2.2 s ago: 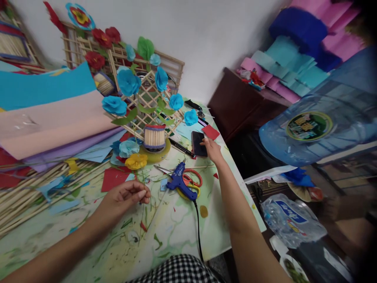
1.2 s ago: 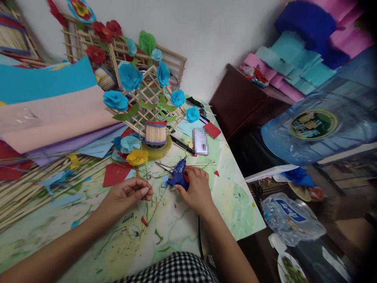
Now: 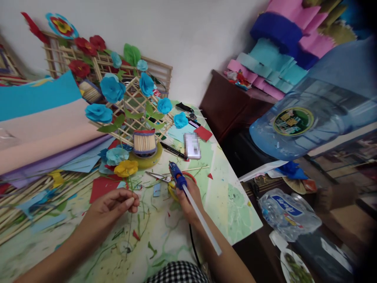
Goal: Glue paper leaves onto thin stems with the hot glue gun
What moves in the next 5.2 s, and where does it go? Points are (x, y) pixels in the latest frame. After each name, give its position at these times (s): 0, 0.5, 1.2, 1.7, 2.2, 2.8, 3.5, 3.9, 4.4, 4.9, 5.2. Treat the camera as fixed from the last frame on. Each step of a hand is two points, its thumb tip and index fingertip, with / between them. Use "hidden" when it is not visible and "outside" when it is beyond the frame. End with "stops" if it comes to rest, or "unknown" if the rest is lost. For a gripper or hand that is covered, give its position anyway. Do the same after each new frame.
blue hot glue gun: (178, 178) (170, 190) (167, 198) (165, 200) (163, 202) (162, 203) (163, 205) (154, 210) (154, 206) stops
thin green stem: (136, 200) (136, 198) (136, 196) (135, 194) stops
left hand: (138, 198)/(136, 199) (136, 196)/(135, 196) (137, 194)/(135, 194) (134, 192)/(132, 193) (135, 193)/(133, 193) (135, 192)/(134, 193) (133, 190)/(134, 191) (135, 191)/(135, 192) stops
right hand: (178, 189)/(175, 189) (161, 207)/(167, 202) (157, 220)/(164, 212) unknown

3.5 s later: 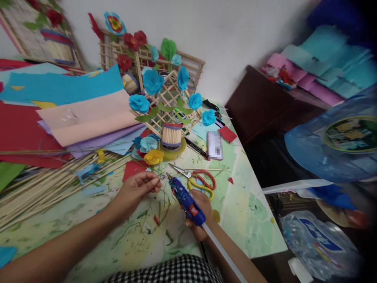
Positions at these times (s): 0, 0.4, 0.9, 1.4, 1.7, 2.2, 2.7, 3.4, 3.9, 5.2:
blue hot glue gun: (187, 200) (181, 203) (182, 199) (181, 198) (182, 198) (182, 198) (181, 200) (191, 175) (193, 170) (193, 170)
right hand: (176, 224)/(182, 214) (185, 229)/(183, 218) (183, 222)/(183, 215) (179, 215)/(186, 214) (179, 215)/(188, 214) (179, 215)/(188, 214) (178, 217)/(188, 215) (191, 184)/(196, 181) (153, 196)/(153, 191) (167, 178)/(166, 178)

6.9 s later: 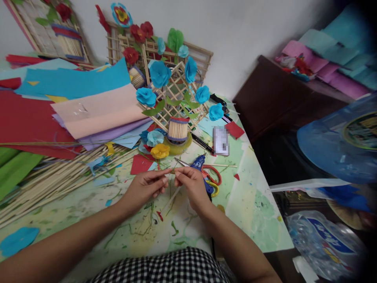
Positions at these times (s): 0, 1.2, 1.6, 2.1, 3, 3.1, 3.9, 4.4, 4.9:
thin green stem: (171, 175) (171, 174) (177, 171) (179, 168) (176, 170) (176, 170) (154, 158) (162, 152) (161, 154)
left hand: (169, 180)/(173, 170) (170, 180)/(166, 170) (177, 169)/(181, 167) (180, 166)/(173, 170) (179, 165)/(171, 171) (179, 166)/(170, 171) (161, 144)/(144, 158) (162, 147)/(165, 141) (163, 152)/(153, 153)
right hand: (175, 174)/(172, 174) (175, 174)/(174, 178) (176, 179)/(175, 183) (179, 173)/(176, 177) (178, 176)/(175, 181) (178, 178)/(175, 181) (156, 169)/(158, 176) (160, 157)/(159, 165) (158, 158)/(160, 167)

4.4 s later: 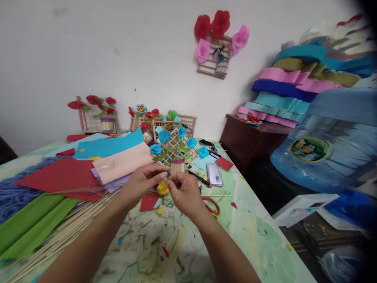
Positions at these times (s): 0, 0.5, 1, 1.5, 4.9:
left hand: (168, 173)/(169, 172) (168, 178)/(162, 181) (169, 175)/(165, 181) (171, 175)/(168, 179) (166, 171)/(161, 178)

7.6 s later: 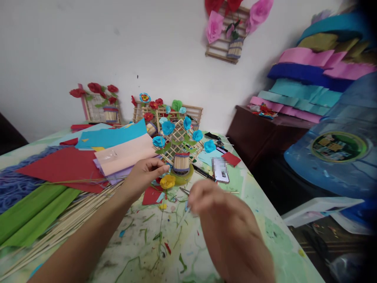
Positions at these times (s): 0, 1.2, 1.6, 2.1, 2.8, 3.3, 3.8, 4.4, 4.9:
thin green stem: (169, 169) (170, 177) (170, 177) (169, 174) stops
left hand: (171, 167)/(164, 175) (173, 173)/(164, 178) (174, 173)/(163, 177) (171, 167)/(167, 174) (170, 167)/(165, 171) (173, 172)/(168, 175) (173, 170)/(165, 174) (169, 166)/(164, 171) (169, 165)/(166, 166)
right hand: (218, 227)/(198, 225) (170, 180)/(173, 193) (169, 180)/(171, 192) (170, 178)/(169, 188) (170, 179)/(167, 186) (171, 176)/(170, 186) (169, 178)/(167, 187) (168, 180)/(166, 187) (171, 180)/(168, 186)

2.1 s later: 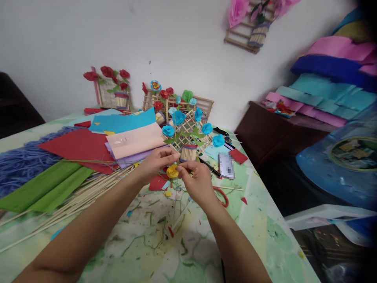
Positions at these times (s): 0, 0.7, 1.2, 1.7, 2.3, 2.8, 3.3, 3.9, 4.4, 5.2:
left hand: (181, 157)/(176, 163) (180, 156)/(174, 160) (183, 161)/(177, 164) (183, 160)/(174, 163) (179, 155)/(173, 159) (179, 155)/(176, 155) (178, 153)/(175, 157) (176, 151)/(176, 157) (175, 152)/(175, 157) (148, 132)/(148, 134)
right hand: (180, 167)/(177, 177) (179, 168)/(176, 174) (180, 166)/(178, 175) (178, 167)/(176, 176) (177, 169)/(174, 176) (180, 169)/(176, 175) (182, 169)/(181, 176) (182, 169)/(181, 176) (182, 168)/(181, 176) (187, 166)/(185, 173)

